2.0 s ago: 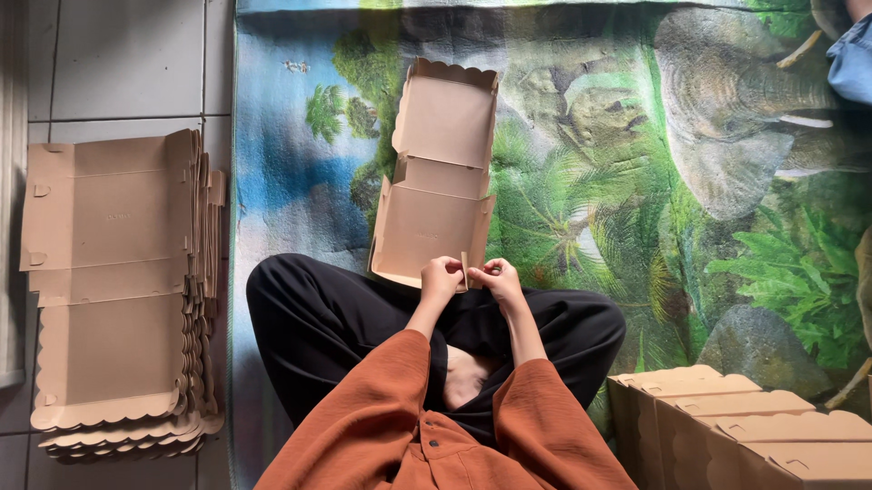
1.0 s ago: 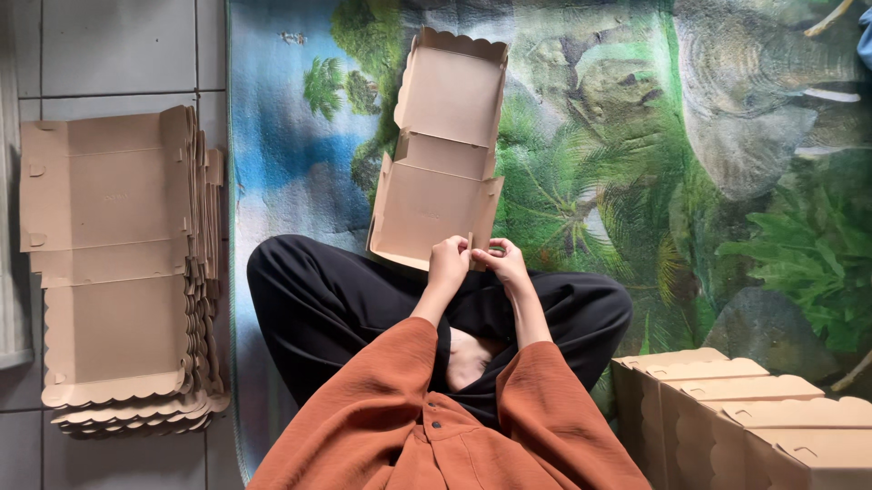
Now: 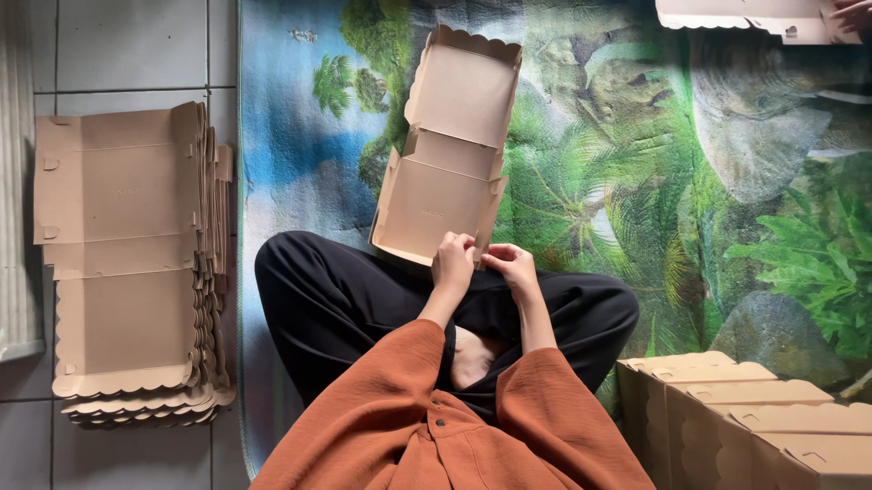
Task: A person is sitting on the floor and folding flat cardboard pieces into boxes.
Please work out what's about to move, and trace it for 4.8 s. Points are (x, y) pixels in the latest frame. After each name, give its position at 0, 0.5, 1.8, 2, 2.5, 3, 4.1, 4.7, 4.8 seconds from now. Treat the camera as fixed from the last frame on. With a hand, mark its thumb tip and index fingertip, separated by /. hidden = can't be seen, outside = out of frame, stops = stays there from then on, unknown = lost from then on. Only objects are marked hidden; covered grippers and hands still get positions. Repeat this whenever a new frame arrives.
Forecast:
left hand: (473, 248)/(473, 243) (469, 248)/(470, 243) (467, 252)/(469, 246) (466, 254)/(467, 249) (472, 248)/(472, 243) (459, 239)/(459, 222) (397, 240)/(400, 242) stops
right hand: (478, 257)/(487, 245) (475, 257)/(484, 245) (471, 256)/(478, 244) (473, 249)/(487, 247) (481, 256)/(490, 259) (483, 245)/(492, 251) (490, 245)/(497, 258) (502, 236)/(514, 235) (496, 247)/(508, 240)

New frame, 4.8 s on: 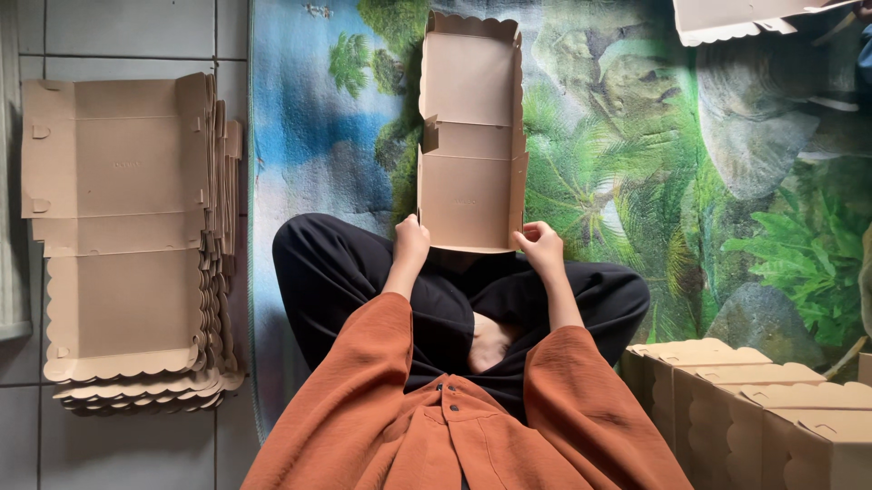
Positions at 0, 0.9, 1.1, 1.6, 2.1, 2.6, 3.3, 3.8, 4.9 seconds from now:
brown cardboard box with scalloped lid: (471, 137) (475, 141) (475, 140) (478, 145) (478, 149) (480, 140) (477, 124) (475, 124) (486, 122)
left hand: (419, 226)/(420, 228) (417, 229)/(421, 230) (417, 228)/(420, 227) (416, 225)/(418, 222) (419, 236)/(419, 231) (435, 231)/(421, 216) (427, 177)/(420, 174) (436, 167)/(428, 159) (429, 165)/(427, 163)
right hand: (514, 235)/(525, 228) (519, 239)/(524, 244) (517, 239)/(523, 245) (523, 243)/(517, 246) (517, 242)/(517, 247) (524, 231)/(523, 243) (520, 185)/(521, 186) (441, 118)/(445, 117) (442, 150)/(440, 139)

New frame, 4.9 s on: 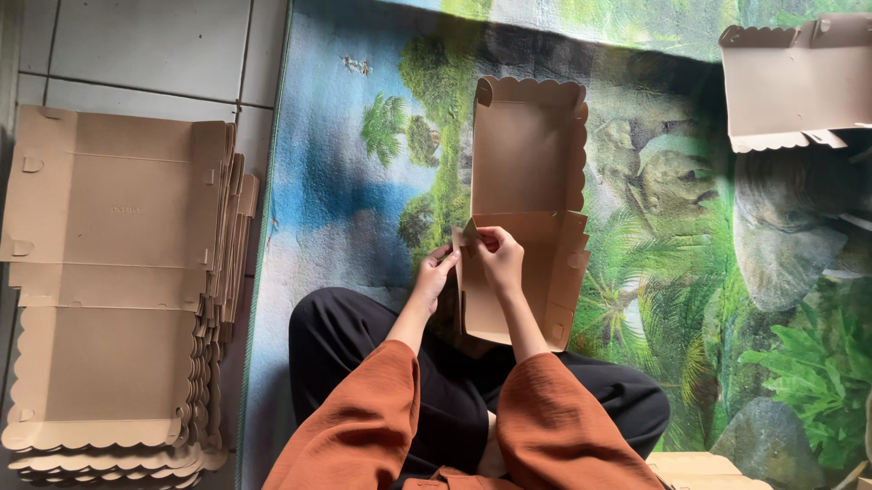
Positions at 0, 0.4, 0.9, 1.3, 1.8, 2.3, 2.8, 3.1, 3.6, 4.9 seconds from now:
left hand: (459, 251)/(455, 243) (458, 250)/(456, 244) (459, 250)/(459, 247) (462, 252)/(463, 248) (467, 248)/(463, 248) (459, 249)/(453, 257) (461, 254)/(455, 259) (469, 256)/(462, 260) (466, 254)/(445, 256) (478, 257)/(453, 249)
right hand: (477, 243)/(476, 230) (475, 247)/(476, 239) (475, 250)/(475, 243) (471, 250)/(473, 241) (470, 255)/(471, 248) (463, 262)/(468, 258) (469, 249)/(470, 252) (463, 258)/(466, 256) stops

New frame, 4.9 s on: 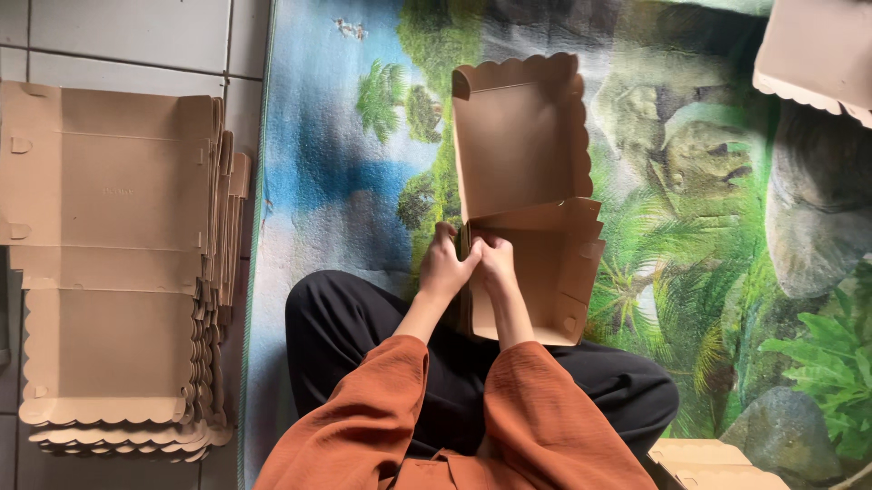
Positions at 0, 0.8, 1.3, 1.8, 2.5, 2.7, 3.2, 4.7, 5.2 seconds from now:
brown cardboard box with scalloped lid: (526, 207) (526, 214) (509, 214) (522, 237) (522, 275) (518, 241) (520, 231) (495, 193) (501, 193)
left hand: (480, 244)/(454, 235) (474, 252)/(459, 236) (482, 262)/(444, 226) (482, 350)/(482, 322) (485, 336)/(502, 316) (497, 333)/(524, 306) (519, 332)/(511, 324) (477, 319)/(478, 326) (471, 317)/(473, 324)
right hand: (473, 240)/(472, 239) (593, 305)/(604, 296) (546, 316)/(558, 297) (567, 325)/(577, 303) (585, 351)/(585, 328) (558, 292)/(560, 274) (582, 247)/(591, 235) (573, 213)/(573, 187) (571, 233)/(559, 217)

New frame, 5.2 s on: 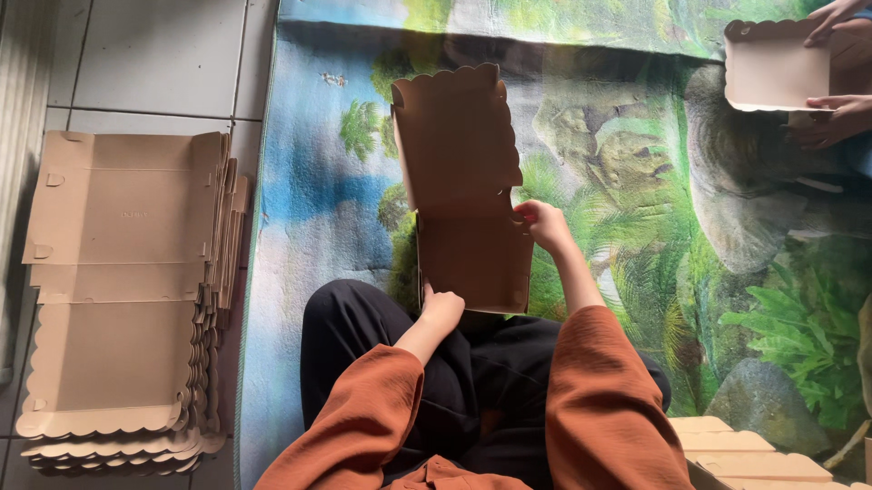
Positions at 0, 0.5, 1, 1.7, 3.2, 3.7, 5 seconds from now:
brown cardboard box with scalloped lid: (463, 195) (469, 196) (469, 196) (482, 201) (464, 203) (460, 201) (453, 204)
left hand: (449, 308)/(452, 316) (447, 308)/(449, 317) (446, 309)/(449, 317) (450, 310)/(452, 304) (505, 234)/(502, 232) (502, 233)/(502, 233) (493, 228)/(488, 227)
right hand: (526, 223)/(514, 211) (540, 223)/(526, 220) (520, 223)/(522, 222) (512, 249)/(518, 253) (512, 231)/(522, 228) (510, 231)/(522, 227) (504, 235)/(511, 234)

